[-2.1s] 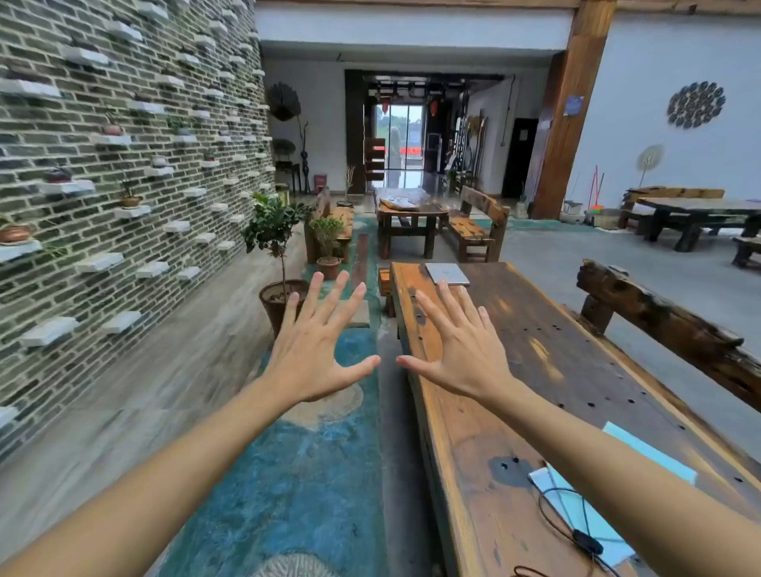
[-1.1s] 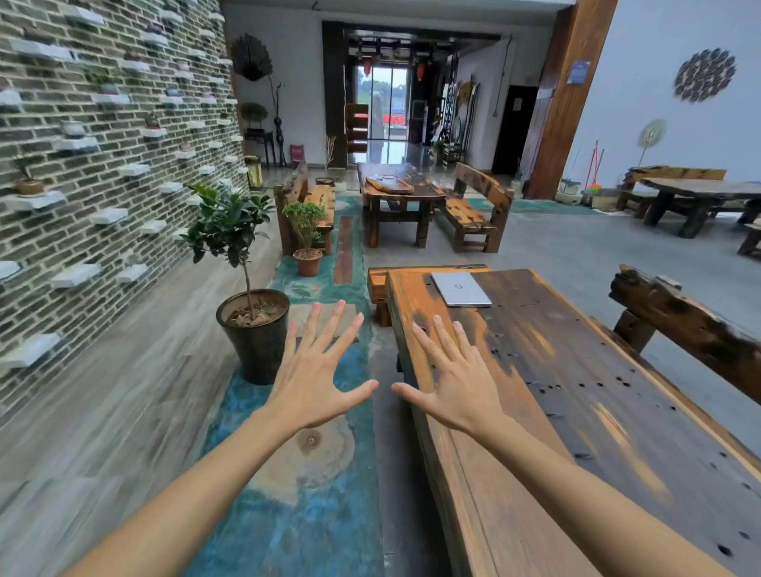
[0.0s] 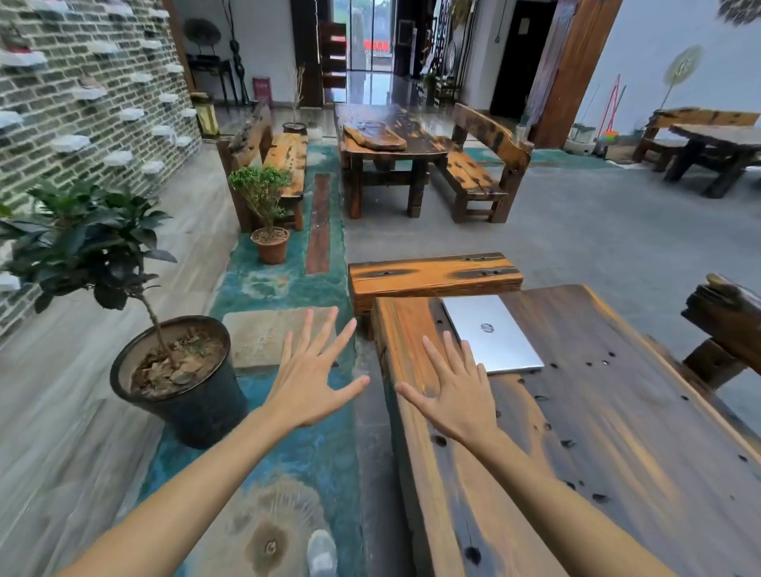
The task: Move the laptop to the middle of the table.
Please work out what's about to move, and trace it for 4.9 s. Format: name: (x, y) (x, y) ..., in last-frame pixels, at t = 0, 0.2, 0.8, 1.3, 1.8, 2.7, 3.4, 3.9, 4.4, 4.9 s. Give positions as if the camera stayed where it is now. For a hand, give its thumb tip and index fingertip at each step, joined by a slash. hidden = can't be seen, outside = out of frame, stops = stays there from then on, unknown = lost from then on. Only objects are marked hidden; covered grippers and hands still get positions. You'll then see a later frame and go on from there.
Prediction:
silver HP laptop: (491, 332) (491, 332) (491, 332) (491, 332) (488, 332) (482, 346) (479, 335) (474, 329) (459, 357) (454, 449)
left hand: (366, 378)/(353, 319) (359, 318)/(350, 274) (393, 272)/(397, 251) (446, 268)/(454, 257) (482, 287)/(485, 283) (475, 297)/(485, 300) (466, 290)/(480, 289) (462, 282)/(480, 278) (457, 304)/(482, 299) (459, 377)/(489, 376)
right hand: (402, 382)/(428, 333) (393, 331)/(418, 300) (428, 300)/(454, 294) (466, 305)/(492, 318) (502, 333)/(531, 363) (506, 352)/(523, 378) (499, 343)/(521, 355) (486, 337)/(511, 359) (459, 370)/(482, 401) (441, 487)/(470, 542)

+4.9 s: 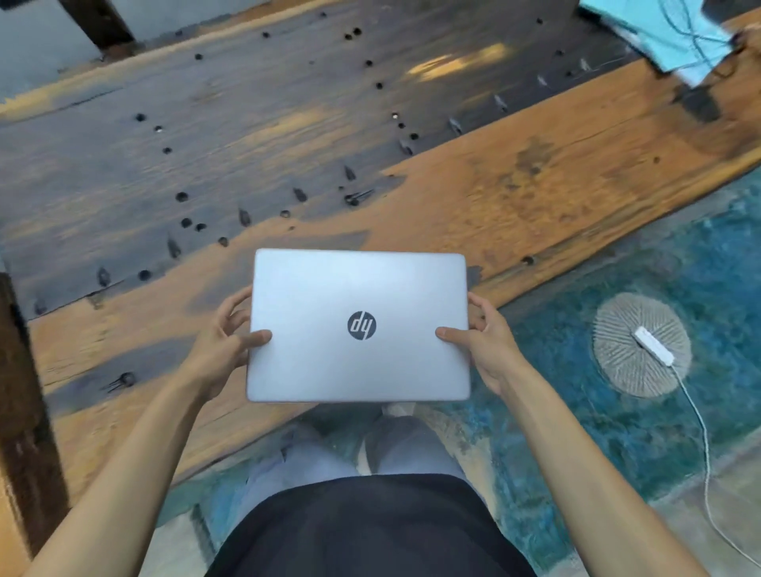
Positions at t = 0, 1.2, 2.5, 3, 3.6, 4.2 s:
silver HP laptop: (360, 325) (573, 170) (571, 112) (570, 113) (559, 119) (563, 119)
left hand: (272, 335)/(257, 289) (505, 182)/(496, 147) (528, 139)/(502, 127) (525, 146)/(500, 131) (513, 147)/(488, 143) (516, 143)/(494, 142)
right hand: (437, 334)/(463, 297) (639, 163)/(644, 147) (617, 85)/(609, 81) (615, 86)/(611, 78) (606, 91)/(602, 85) (607, 92)/(602, 88)

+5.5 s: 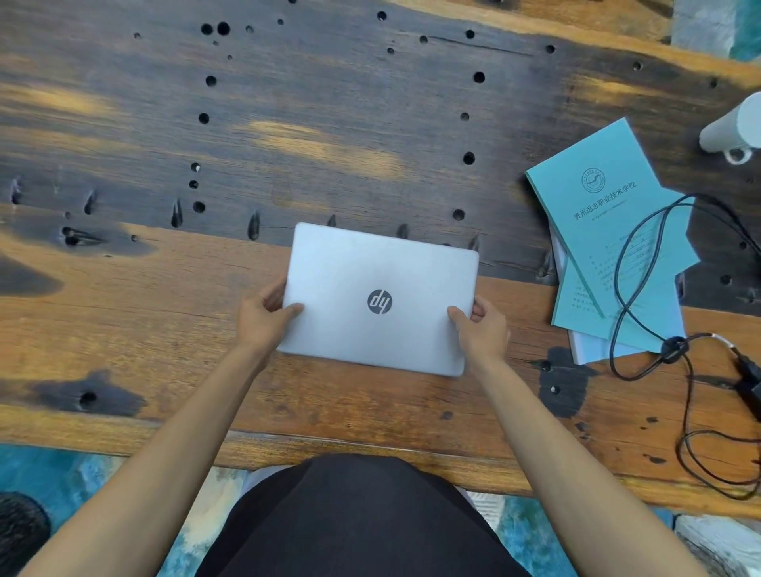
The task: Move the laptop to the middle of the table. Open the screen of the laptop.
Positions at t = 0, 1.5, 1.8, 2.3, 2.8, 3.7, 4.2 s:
silver HP laptop: (379, 300) (387, 288) (393, 286) (384, 272) (388, 251) stops
left hand: (299, 309)/(288, 281) (324, 383)/(312, 338) (329, 392)/(319, 342) (341, 400)/(318, 363) (305, 392)/(331, 348) (305, 391)/(331, 349) (318, 387)/(337, 343)
right hand: (452, 307)/(467, 297) (377, 357)/(355, 318) (381, 339)/(367, 318) (421, 271)/(396, 220) (387, 179)/(407, 125) (392, 155)/(409, 92) (410, 206)/(436, 145)

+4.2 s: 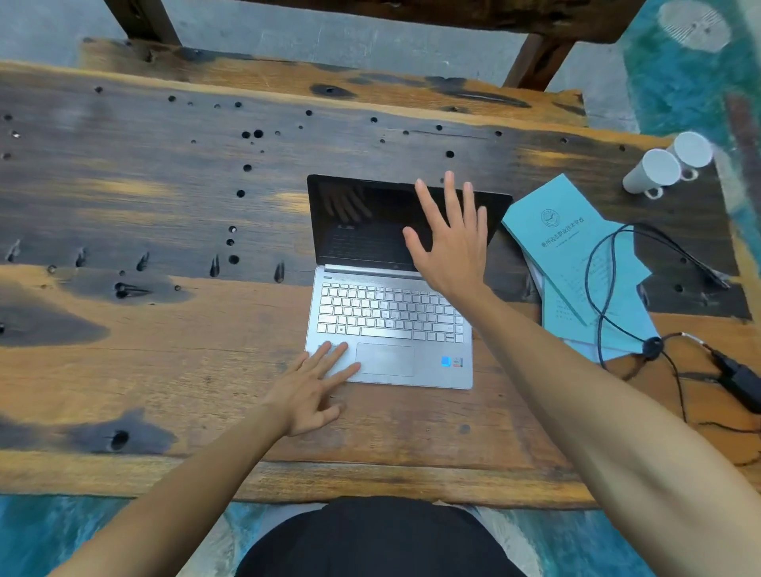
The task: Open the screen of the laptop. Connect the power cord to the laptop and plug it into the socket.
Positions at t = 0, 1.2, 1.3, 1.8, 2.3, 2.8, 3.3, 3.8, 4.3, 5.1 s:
black power cord with adapter: (741, 383) (741, 383) (741, 383) (741, 383) (747, 396) (760, 394) (740, 343) outside outside (657, 359)
left hand: (344, 401)/(358, 359) (603, 378)/(602, 333) (633, 366)/(628, 322) (707, 270)/(703, 240) (706, 259)/(718, 258) (704, 256)/(709, 254) (664, 223)/(669, 214) (518, 281)/(502, 268) (474, 314)/(466, 304) (465, 299)/(455, 289)
right hand: (412, 229)/(427, 185) (684, 370)/(718, 342) (705, 362)/(736, 335) (717, 294)/(718, 294) (718, 278)/(711, 279) (732, 294)/(733, 289) outside (710, 244)/(695, 243) (556, 275)/(551, 278) (482, 291)/(482, 284)

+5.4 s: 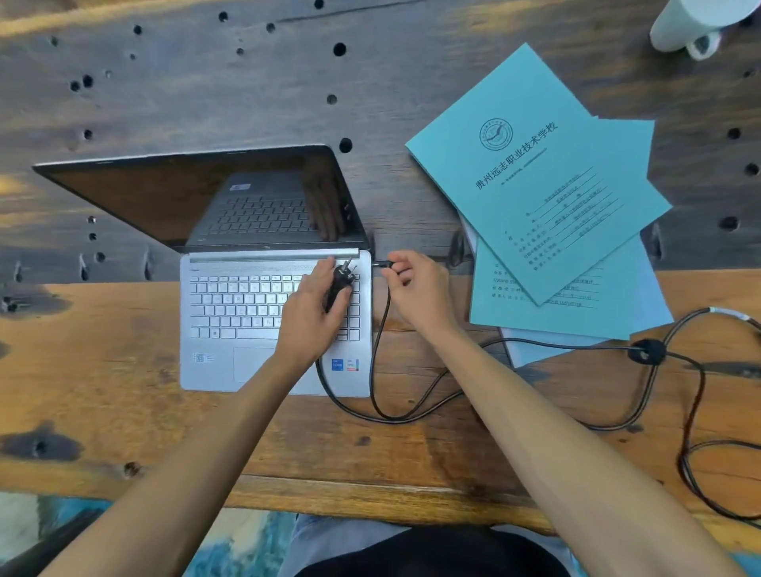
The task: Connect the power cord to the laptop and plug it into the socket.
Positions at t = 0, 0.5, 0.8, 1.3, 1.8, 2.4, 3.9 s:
black power cord with adapter: (648, 352) (647, 351) (647, 351) (648, 351) outside outside outside
left hand: (347, 289)/(339, 262) (350, 296)/(341, 267) (351, 297)/(341, 265) (354, 296)/(346, 264) (351, 314)/(347, 291) (359, 432)/(368, 432) outside
right hand: (386, 270)/(390, 256) (382, 275)/(391, 261) (386, 288)/(389, 264) (385, 294)/(389, 264) (365, 302)/(366, 277) (439, 348)/(430, 351) outside

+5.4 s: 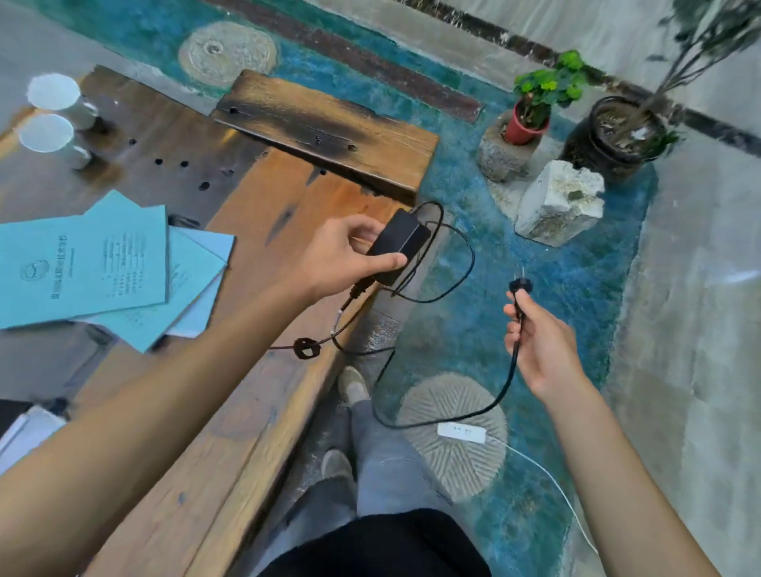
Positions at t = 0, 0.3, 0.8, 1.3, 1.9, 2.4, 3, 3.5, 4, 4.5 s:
black power cord with adapter: (396, 246) (440, 350) (439, 418) (408, 411) (418, 405) (421, 414) stops
left hand: (403, 260)/(388, 243) (445, 364)/(424, 345) (439, 432)/(424, 408) (402, 419)/(404, 401) (409, 406)/(419, 398) (416, 409)/(428, 405) (414, 411)/(430, 406) (418, 430)/(431, 411) stops
right hand: (515, 294)/(504, 297) (571, 411)/(569, 408) (548, 496)/(540, 495) (463, 470)/(466, 466) (454, 438)/(455, 436) (453, 437)/(453, 444) (455, 439)/(444, 429) (449, 433)/(444, 420) stops

